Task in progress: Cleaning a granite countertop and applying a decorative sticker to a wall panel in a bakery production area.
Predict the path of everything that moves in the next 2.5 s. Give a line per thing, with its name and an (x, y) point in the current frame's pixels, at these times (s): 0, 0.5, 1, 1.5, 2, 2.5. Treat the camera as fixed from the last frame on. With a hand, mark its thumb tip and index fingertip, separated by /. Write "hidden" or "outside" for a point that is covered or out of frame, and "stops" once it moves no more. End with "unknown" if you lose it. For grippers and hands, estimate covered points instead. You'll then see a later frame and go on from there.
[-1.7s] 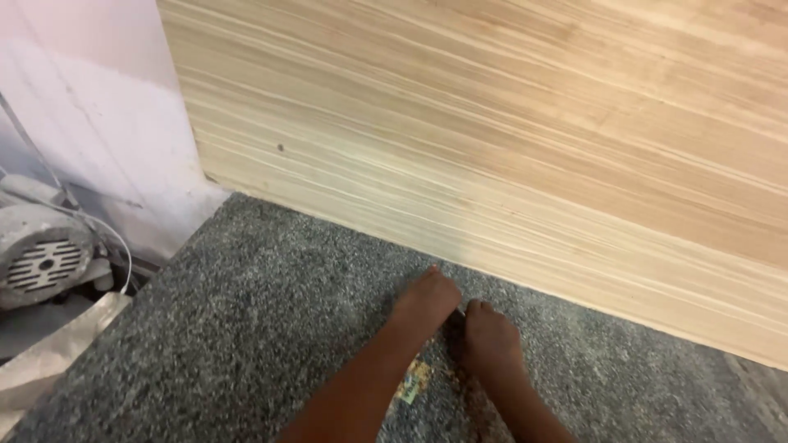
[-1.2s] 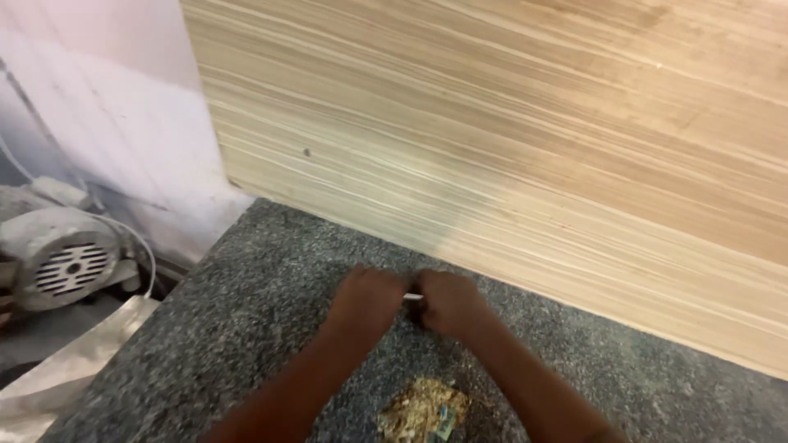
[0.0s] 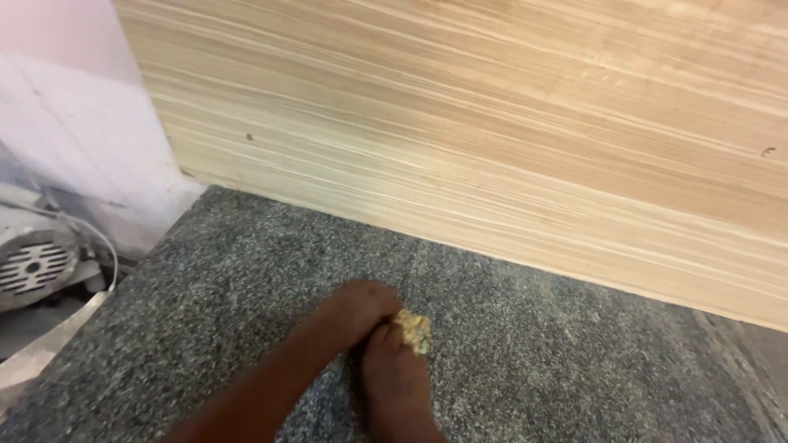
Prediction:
small flat scraper: hidden (294, 368) (389, 388) hidden hidden hidden
pile of yellowish crumbs: (411, 330) (431, 304) stops
left hand: (388, 319)/(392, 315) (300, 366)/(296, 363) (377, 387)/(384, 374) outside/(452, 440) (477, 398)/(471, 385) outside
right hand: (376, 357)/(388, 331) (299, 436)/(310, 408) (412, 407)/(415, 376) (472, 436)/(476, 417) (501, 406)/(492, 376) outside

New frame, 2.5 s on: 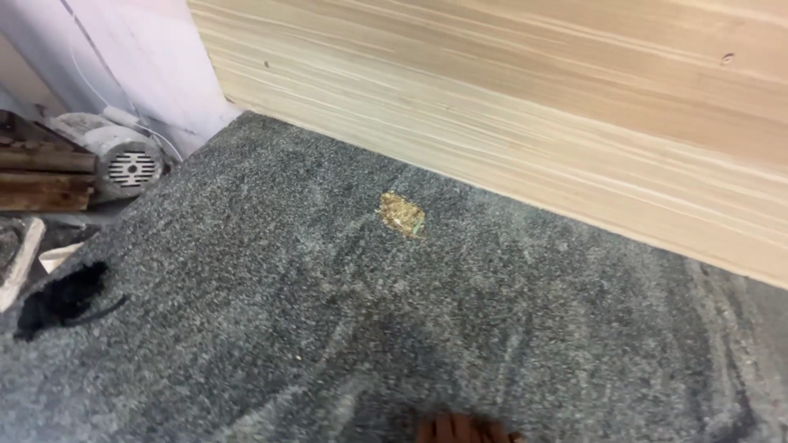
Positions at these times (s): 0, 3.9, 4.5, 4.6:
black cleaning cloth: (62, 299) outside outside outside
right hand: (474, 404)/(468, 374) outside outside outside

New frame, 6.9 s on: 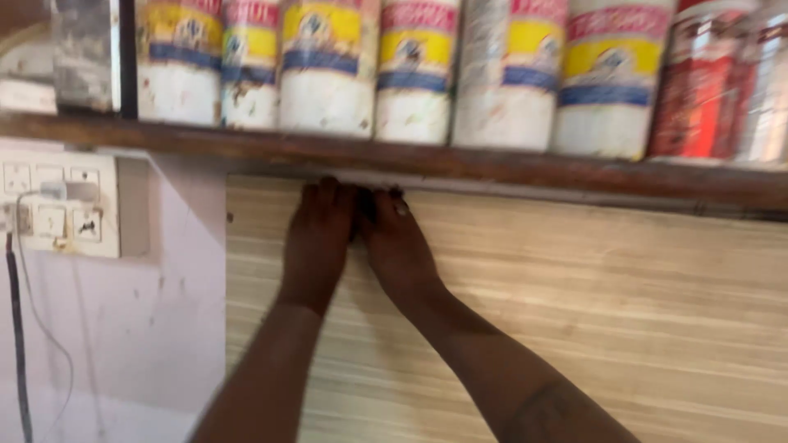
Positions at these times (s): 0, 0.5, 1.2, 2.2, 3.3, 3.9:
black cleaning cloth: (364, 207) (233, 345) outside (713, 305) outside (772, 383)
left hand: (342, 219)/(347, 200) (224, 354)/(224, 337) outside (675, 287)/(682, 286) outside (730, 392)/(744, 368)
right hand: (376, 237)/(356, 215) (251, 366)/(244, 348) outside (760, 318)/(731, 311) outside outside/(777, 381)

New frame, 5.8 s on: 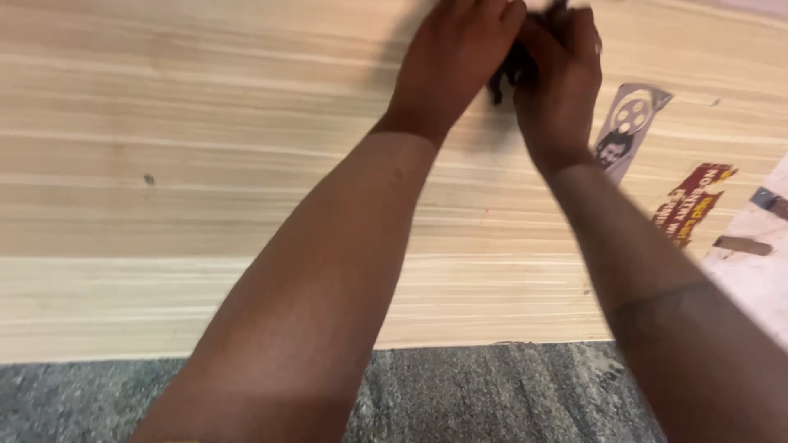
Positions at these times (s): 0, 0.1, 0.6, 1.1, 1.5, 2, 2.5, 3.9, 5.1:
black cleaning cloth: (517, 62) (509, 100) (358, 310) (321, 265) (235, 109) (192, 344) (100, 123) (243, 274) (433, 44)
left hand: (488, 35)/(498, 27) (475, 76)/(489, 63) (339, 311)/(340, 303) (289, 272)/(300, 248) (187, 121)/(204, 81) (172, 352)/(177, 339) (90, 153)/(74, 125) (243, 290)/(242, 270) (414, 50)/outside
right hand: (529, 67)/(506, 39) (512, 108)/(501, 82) (365, 324)/(348, 302) (326, 270)/(317, 245) (255, 129)/(231, 89) (215, 354)/(196, 335) (136, 133)/(91, 98) (238, 257)/(214, 245) (426, 65)/outside

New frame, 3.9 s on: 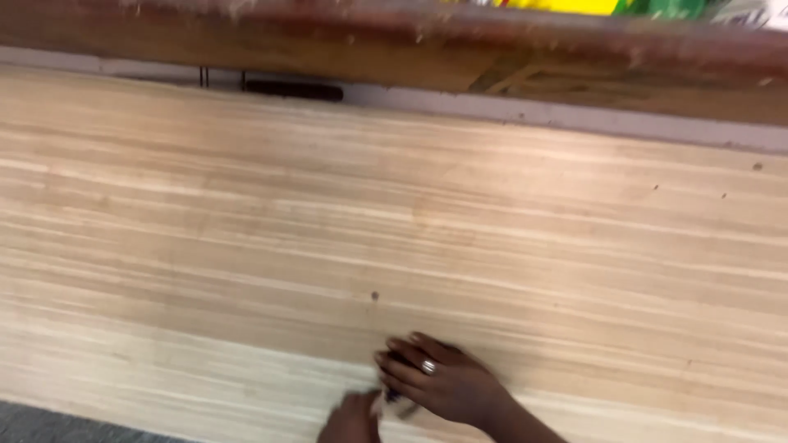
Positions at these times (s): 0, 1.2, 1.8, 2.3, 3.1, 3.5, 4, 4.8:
black cleaning cloth: (394, 388) (626, 209) (653, 196) (347, 153) outside (18, 215) (103, 198) (193, 282)
left hand: (379, 402)/(379, 379) (611, 213)/(618, 162) (602, 206)/(609, 197) (324, 175)/(317, 160) outside (9, 237)/(16, 218) (89, 203)/(89, 182) (174, 295)/(186, 281)
right hand: (411, 374)/(390, 358) (611, 221)/(609, 169) (655, 224)/(677, 173) (355, 166)/(363, 141) outside (21, 218)/(19, 210) (122, 216)/(115, 203) (205, 297)/(199, 280)

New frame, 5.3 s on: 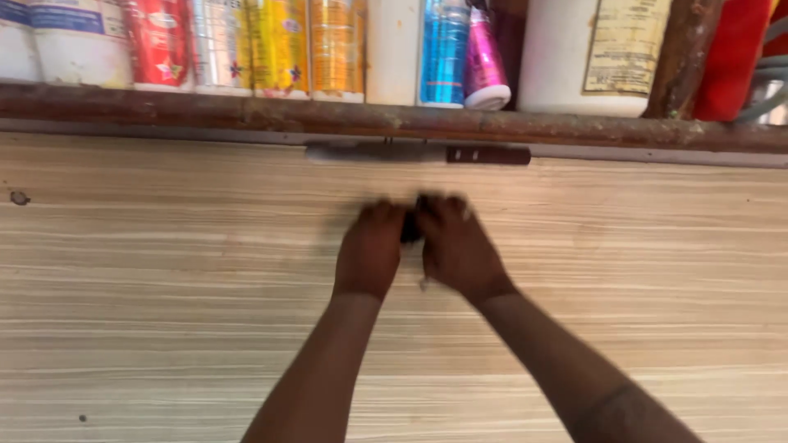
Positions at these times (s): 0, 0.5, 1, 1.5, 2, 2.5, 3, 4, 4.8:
black cleaning cloth: (412, 223) (461, 270) (467, 324) (483, 411) (511, 214) (632, 216) (778, 209) (453, 160) (157, 203)
long wooden-handled palette knife: (419, 154) (443, 237) (447, 306) (512, 373) (556, 415) outside hidden hidden hidden
left hand: (391, 234)/(398, 222) (433, 268)/(442, 248) (441, 334)/(444, 324) (476, 426)/(469, 395) (479, 221)/(485, 206) (596, 213)/(598, 210) (743, 210)/(745, 201) (430, 182)/(432, 170) (156, 243)/(152, 217)
right hand: (431, 250)/(419, 221) (477, 283)/(464, 270) (491, 329)/(473, 307) (508, 434)/(493, 412) (542, 229)/(523, 202) (653, 232)/(635, 211) (780, 221)/(772, 201) (459, 182)/(446, 150) (186, 233)/(139, 194)

